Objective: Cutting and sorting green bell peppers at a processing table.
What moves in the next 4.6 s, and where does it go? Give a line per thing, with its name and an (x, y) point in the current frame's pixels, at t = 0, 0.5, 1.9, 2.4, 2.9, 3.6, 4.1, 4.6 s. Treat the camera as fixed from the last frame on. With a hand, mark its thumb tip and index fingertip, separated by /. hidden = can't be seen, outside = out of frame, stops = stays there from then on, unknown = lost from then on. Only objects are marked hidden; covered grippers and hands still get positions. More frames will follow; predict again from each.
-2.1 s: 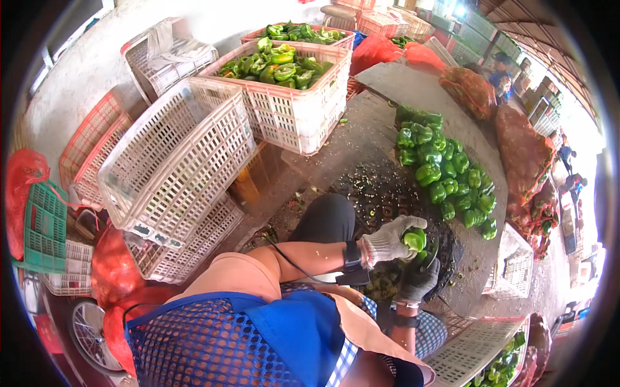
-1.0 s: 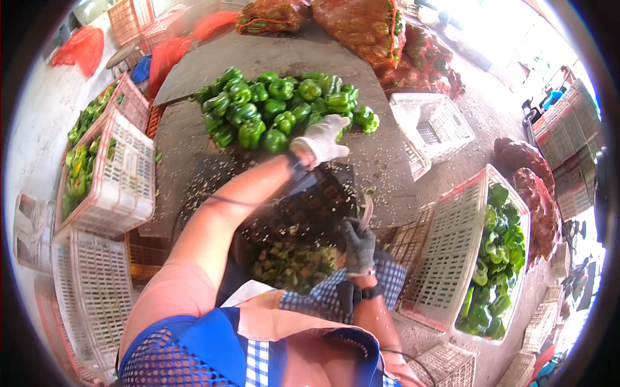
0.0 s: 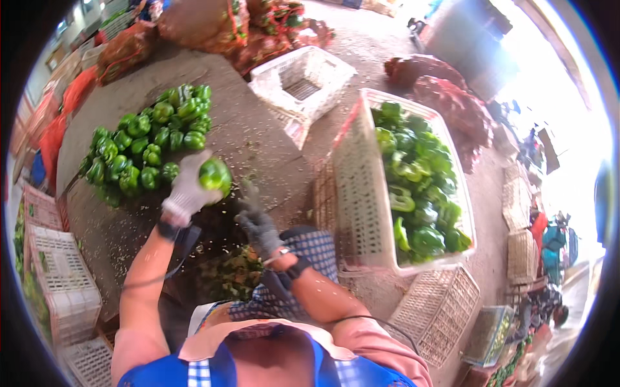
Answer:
curved knife: (250, 196) (221, 208) hidden (211, 214) (192, 218) (195, 205) (187, 217) (180, 229)
large green bell pepper: (214, 176) (193, 223) (193, 228) (191, 231) (183, 247) (147, 242) stops
green pepper half: hidden hidden hidden hidden hidden (206, 239) (203, 260) (201, 261)
left hand: (216, 192)/(210, 152) (190, 242)/(173, 213) (196, 243)/(180, 213) (202, 244)/(180, 223) (192, 264)/(180, 235) (153, 238)/(136, 222) (215, 277)/(180, 250) (209, 280)/(179, 249)
right hand: (237, 218)/(239, 207) (217, 237)/(218, 233) (212, 251)/(211, 246) (206, 245)/(211, 237) (196, 246)/(198, 238) (201, 233)/(196, 222) (206, 266)/(197, 257) (204, 266)/(196, 256)

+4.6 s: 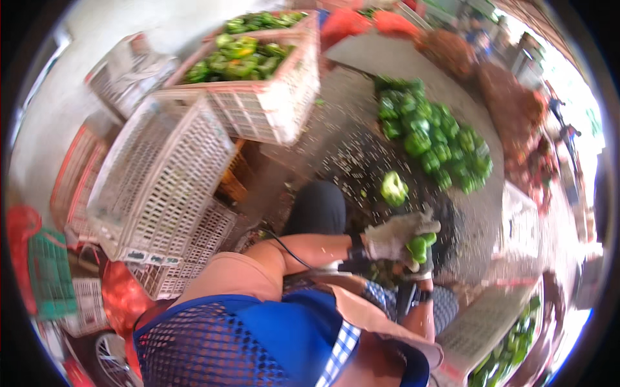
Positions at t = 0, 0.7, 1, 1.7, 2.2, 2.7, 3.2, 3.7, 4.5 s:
curved knife: (427, 215) (404, 191) (396, 182) (438, 233) (432, 220) (432, 223) (435, 218) (425, 220) (456, 230)
large green bell pepper: (393, 189) (389, 182) (391, 194) (425, 239) (411, 245) (408, 219) (410, 248) (413, 227) (438, 215)
green pepper half: (420, 246) (242, 53) hidden hidden hidden hidden hidden hidden hidden
left hand: (413, 261)/(435, 229) (249, 61)/(234, 47) (343, 147)/(342, 135) (413, 256)/(443, 222) (402, 258)/(434, 235) (403, 249)/(421, 199) (402, 262)/(434, 235) (412, 253)/(431, 213) (445, 230)/(443, 193)
right hand: (406, 247)/(410, 237) (385, 189)/(394, 180) (386, 204)/(396, 191) (427, 243)/(421, 234) (405, 236)/(406, 225) (414, 232)/(409, 223) (398, 237)/(399, 227) (400, 232)/(397, 226) (435, 227)/(432, 225)

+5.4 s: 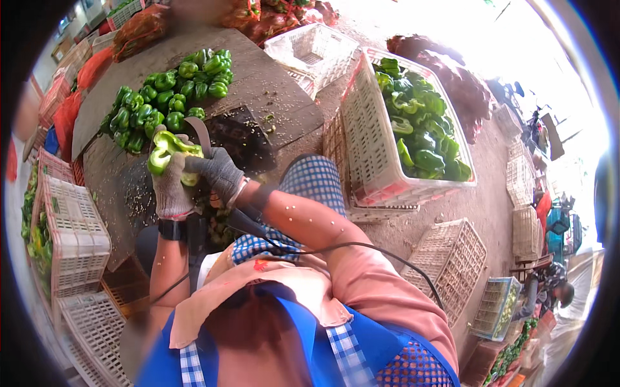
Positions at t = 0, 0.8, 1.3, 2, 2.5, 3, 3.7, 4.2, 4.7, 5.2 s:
curved knife: (201, 135) (237, 136) (259, 127) (280, 119) (227, 146) (211, 158) hidden hidden (202, 140) (208, 159)
large green bell pepper: (169, 152) (174, 161) (309, 85) hidden hidden hidden hidden hidden hidden hidden
green bell pepper: (175, 121) (175, 121) (175, 121) (181, 119) (190, 160) (193, 174) (203, 162) (196, 164) (198, 156) (199, 166)
left hand: (180, 157)/(165, 130) (174, 164)/(173, 143) (270, 149)/(246, 107) (187, 126)/(173, 116) (193, 165)/(184, 154) (205, 183)/(186, 162) (207, 174)/(196, 159) (197, 169)/(190, 159) (189, 168)/(194, 153) (209, 170)/(201, 157)
right hand: (182, 161)/(179, 160) (235, 164)/(228, 151) (324, 79)/(323, 77) (265, 141)/(267, 133) (228, 170)/(228, 161) (214, 178)/(212, 170) (224, 183)/(223, 178) (222, 192)/(223, 188) (197, 179)/(197, 144) (210, 180)/(202, 147)

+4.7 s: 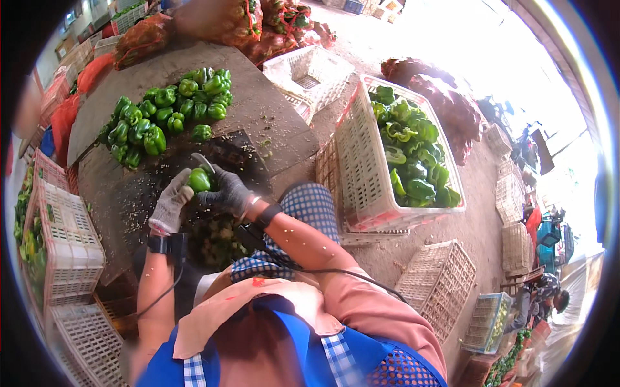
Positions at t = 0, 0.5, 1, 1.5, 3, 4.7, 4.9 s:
curved knife: (203, 164) (208, 183) (223, 159) (234, 162) (222, 173) (231, 180) (232, 194)
green bell pepper: (200, 180) (184, 198) (182, 211) (192, 206) (194, 205) (217, 212) (229, 223)
left hand: (190, 191)/(194, 175) (209, 194)/(202, 180) (194, 207)/(201, 190) (210, 218)/(207, 185) (213, 208)/(206, 190) (229, 220)/(219, 191) (234, 231)/(230, 200)
right hand: (197, 202)/(197, 166) (209, 203)/(202, 170) (226, 178)/(213, 175) (222, 178)/(220, 178) (217, 200)/(214, 191) (225, 201)/(227, 204) (228, 212)/(228, 215)

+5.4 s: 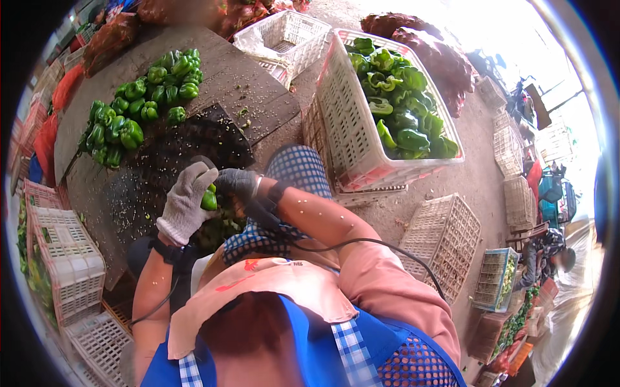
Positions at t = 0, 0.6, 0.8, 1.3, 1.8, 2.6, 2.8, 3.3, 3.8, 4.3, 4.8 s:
curved knife: (203, 163) (206, 163) (204, 162) (269, 145) (288, 148) (321, 152) (280, 163) (223, 171) (239, 159) (195, 166) (191, 155)
green bell pepper: (209, 197) (206, 197) (207, 195) (287, 70) hidden hidden hidden hidden hidden hidden hidden
dark green pepper piece: hidden hidden hidden hidden (400, 117) (146, 126) (64, 209) hidden hidden hidden hidden
green bell pepper: (149, 111) (149, 111) (149, 111) (149, 111) (149, 111) (149, 111) (149, 111) (149, 111) (155, 110) (170, 169) (175, 164)
left hand: (215, 212)/(217, 174) (214, 203)/(209, 177) (209, 203)/(212, 178) (296, 92)/(297, 45) (402, 125)/(402, 102) (143, 147)/(140, 126) (71, 225)/(66, 212) (72, 179)/(68, 169) (162, 114)/(152, 108) (174, 174)/(160, 163) (178, 170)/(163, 162)
right hand: (207, 186)/(204, 188) (207, 192)/(205, 191) (204, 196)/(195, 178) (259, 180)/(258, 159) (354, 190)/(348, 183) (303, 169)/(295, 170) (265, 176)/(261, 178) (218, 193)/(219, 188) (236, 182)/(233, 176) (206, 181)/(206, 176) (193, 178)/(196, 176)

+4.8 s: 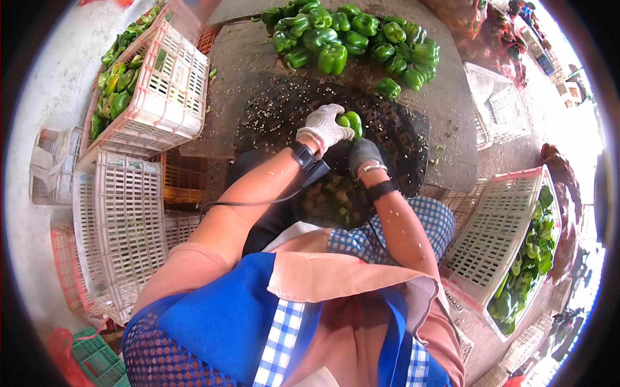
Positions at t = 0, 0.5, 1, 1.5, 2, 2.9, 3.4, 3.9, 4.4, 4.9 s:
curved knife: (374, 137) (381, 127) (410, 144) (408, 141) (383, 139) (418, 158) (440, 171) (405, 172) (379, 173) (370, 138)
green bell pepper: (350, 125) (356, 136) (352, 154) (386, 157) (370, 152) (372, 138) (396, 120) hidden hidden hidden
large green bell pepper: (332, 59) (332, 59) (332, 59) (332, 59) (332, 59) (332, 59) (332, 59) (332, 59) (346, 58) (352, 131)
left hand: (349, 133)/(340, 110) (352, 134)/(354, 128) (354, 152)/(370, 137) (379, 163)/(382, 151) (361, 159)/(362, 149) (364, 141)/(363, 128) (399, 105)/(404, 106) (491, 166)/(488, 129) (349, 64)/(330, 51) (352, 137)/(340, 122)
right hand: (350, 148)/(353, 147) (360, 149)/(370, 134) (393, 162)/(385, 154) (379, 160)/(386, 156) (371, 158)/(376, 157) (346, 170)/(348, 163) (413, 172)/(404, 172) (377, 197)/(380, 187) (363, 194)/(368, 187) (364, 158)/(368, 156)

